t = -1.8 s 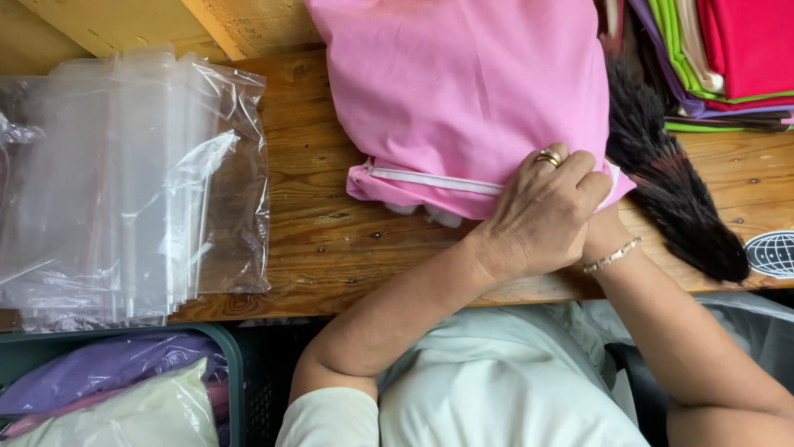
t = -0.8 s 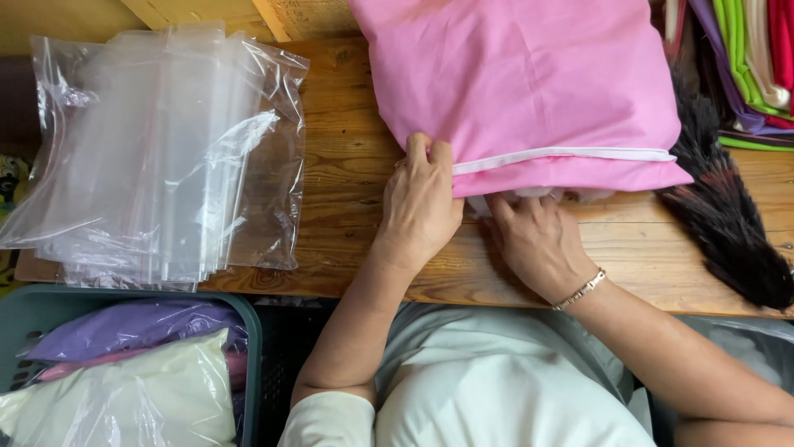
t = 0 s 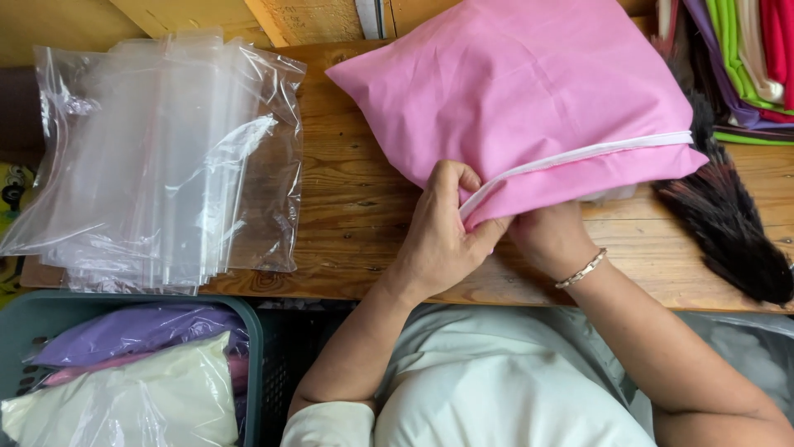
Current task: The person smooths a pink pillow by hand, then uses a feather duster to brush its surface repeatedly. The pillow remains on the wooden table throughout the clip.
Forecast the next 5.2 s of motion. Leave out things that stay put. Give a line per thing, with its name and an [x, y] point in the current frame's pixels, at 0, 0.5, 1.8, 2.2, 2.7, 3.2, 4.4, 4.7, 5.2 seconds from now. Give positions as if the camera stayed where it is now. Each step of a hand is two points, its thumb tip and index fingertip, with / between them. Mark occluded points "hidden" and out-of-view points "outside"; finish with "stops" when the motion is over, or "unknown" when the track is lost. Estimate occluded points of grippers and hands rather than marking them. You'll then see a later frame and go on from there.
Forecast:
pink pillow: [515, 97] [519, 100] [514, 112] [490, 101] [468, 97] [491, 90] [504, 96] [502, 99] [519, 94]
left hand: [502, 210]/[474, 189] [508, 221]/[502, 222] [574, 186]/[598, 135] [540, 206]/[540, 144] [485, 168]/[491, 135] [484, 156]/[488, 90] [459, 183]/[420, 173] [440, 214]/[419, 197] [430, 181]/[430, 161]
right hand: [498, 226]/[492, 191] [467, 208]/[460, 169] [543, 219]/[549, 203] [589, 226]/[584, 225] [615, 189]/[624, 171] [763, 110]/[770, 116] [654, 170]/[637, 181] [588, 217]/[590, 222] [691, 191]/[691, 195]

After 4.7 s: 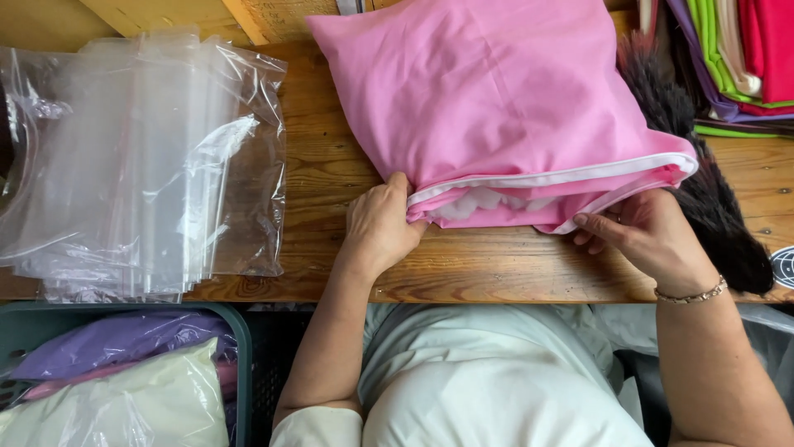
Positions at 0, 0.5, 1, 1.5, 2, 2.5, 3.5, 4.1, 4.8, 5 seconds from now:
pink pillow: [484, 102] [501, 98] [498, 113] [503, 130] [464, 118] [481, 114] [479, 119] [470, 119] [471, 133] [467, 131]
left hand: [426, 218]/[405, 202] [413, 188]/[412, 168] [389, 219]/[395, 193] [418, 243]/[435, 179] [437, 227]/[429, 208] [489, 207]/[473, 206] [490, 241]/[502, 231] [431, 236]/[439, 220] [551, 203]/[526, 203] [534, 192]/[518, 197]
right hand: [572, 218]/[575, 223] [672, 190]/[672, 194] [676, 185]/[684, 173] [661, 165]/[683, 130] [558, 117]/[569, 52] [487, 265]/[498, 229] [505, 239]/[510, 240] [628, 201]/[634, 197] [528, 227]/[543, 217] [529, 224]/[536, 206]

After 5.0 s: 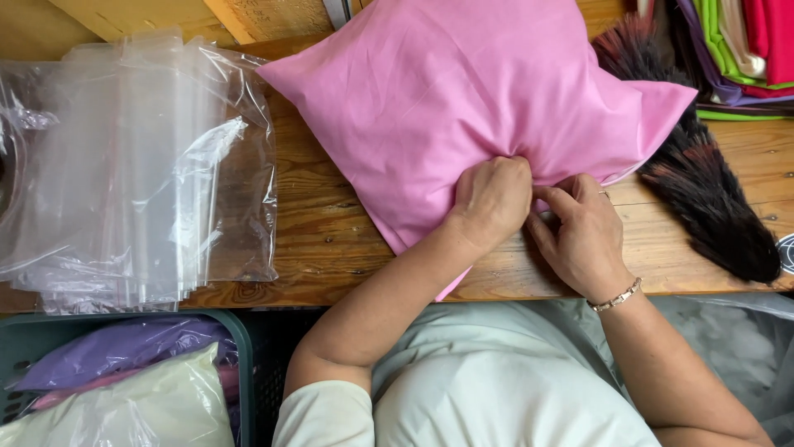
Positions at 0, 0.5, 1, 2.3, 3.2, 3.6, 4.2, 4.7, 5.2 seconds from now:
pink pillow: [462, 119] [461, 119] [463, 121] [466, 117] [462, 123] [466, 126] [469, 160] [472, 160] [485, 161]
left hand: [532, 180]/[515, 186] [535, 183]/[524, 192] [545, 188]/[539, 200] [507, 239]/[506, 237] [477, 178]/[472, 154] [432, 129]/[433, 135] [452, 134]/[444, 89] [454, 160]/[441, 103] [459, 180]/[413, 87]
right hand: [527, 214]/[534, 195] [542, 203]/[551, 195] [546, 202]/[550, 198] [528, 238]/[539, 240] [563, 183]/[631, 100] [577, 145]/[568, 120] [467, 219]/[464, 146] [481, 174]/[467, 136] [521, 153]/[514, 125]

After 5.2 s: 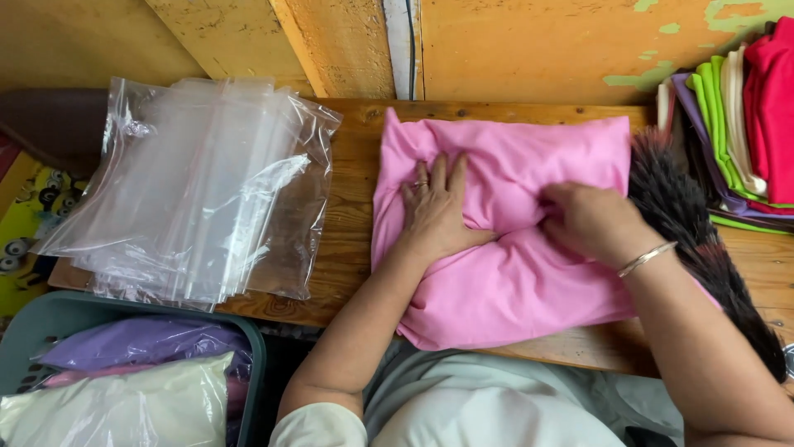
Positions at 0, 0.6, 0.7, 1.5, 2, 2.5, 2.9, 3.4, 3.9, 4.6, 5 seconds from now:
pink pillow: [515, 228] [508, 227] [510, 223] [516, 227] [527, 224] [529, 225] [505, 219] [490, 219] [489, 216] [507, 242] [502, 228]
left hand: [489, 240]/[461, 157] [505, 218]/[486, 186] [517, 218]/[496, 181] [492, 191]/[470, 186] [453, 215]/[445, 226] [506, 234]/[482, 178] [456, 211]/[462, 199] [507, 224]/[505, 168] [502, 205]/[451, 140] [463, 228]/[448, 235] [480, 187]/[470, 143]
right hand: [548, 226]/[544, 202] [539, 165]/[546, 152] [537, 167]/[544, 136] [539, 160]/[555, 135] [617, 156]/[602, 142] [546, 244]/[565, 192] [580, 214]/[580, 195] [543, 210]/[551, 185] [548, 218]/[569, 180] [628, 194]/[615, 172] [510, 265]/[521, 210]

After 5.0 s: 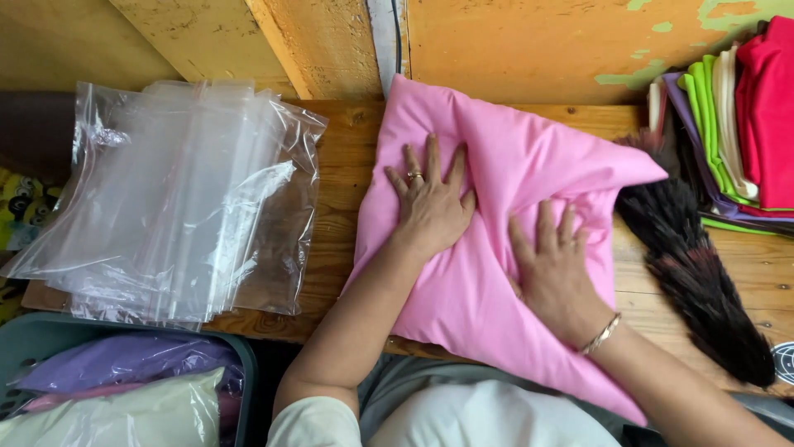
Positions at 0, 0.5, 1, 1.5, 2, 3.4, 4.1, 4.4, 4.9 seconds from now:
pink pillow: [494, 236] [485, 248] [489, 244] [489, 250] [504, 251] [533, 251] [528, 236] [504, 254] [505, 256]
left hand: [472, 195]/[460, 149] [470, 195]/[474, 182] [479, 214]/[463, 160] [469, 199]/[457, 189] [491, 279]/[475, 189] [453, 259]/[430, 252] [476, 213]/[470, 207] [462, 223]/[461, 204] [497, 237]/[489, 178]
right hand: [503, 274]/[512, 218] [496, 257]/[503, 213] [495, 247]/[491, 209] [491, 256]/[497, 205] [539, 309]/[523, 263] [594, 206]/[614, 148] [532, 211]/[551, 171] [514, 259]/[503, 233] [508, 205]/[517, 168]

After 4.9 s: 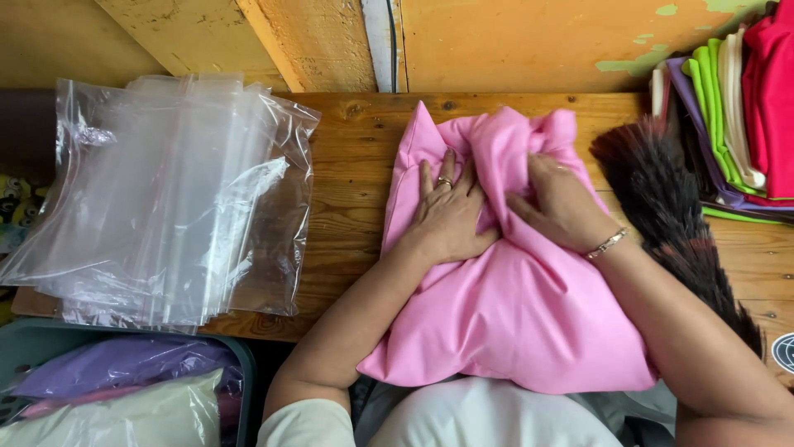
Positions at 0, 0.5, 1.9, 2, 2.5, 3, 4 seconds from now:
pink pillow: [506, 251] [507, 247] [504, 240] [506, 238] [507, 227] [527, 255] [501, 249]
left hand: [497, 232]/[488, 171] [501, 233]/[490, 170] [487, 222]/[479, 158] [472, 207]/[480, 169] [446, 188]/[430, 188] [498, 267]/[479, 212] [447, 236]/[460, 220]
right hand: [509, 198]/[517, 160] [519, 185]/[520, 150] [505, 259]/[502, 177] [527, 237]/[516, 157] [518, 308]/[508, 253] [605, 263]/[597, 208] [516, 258]/[510, 210]

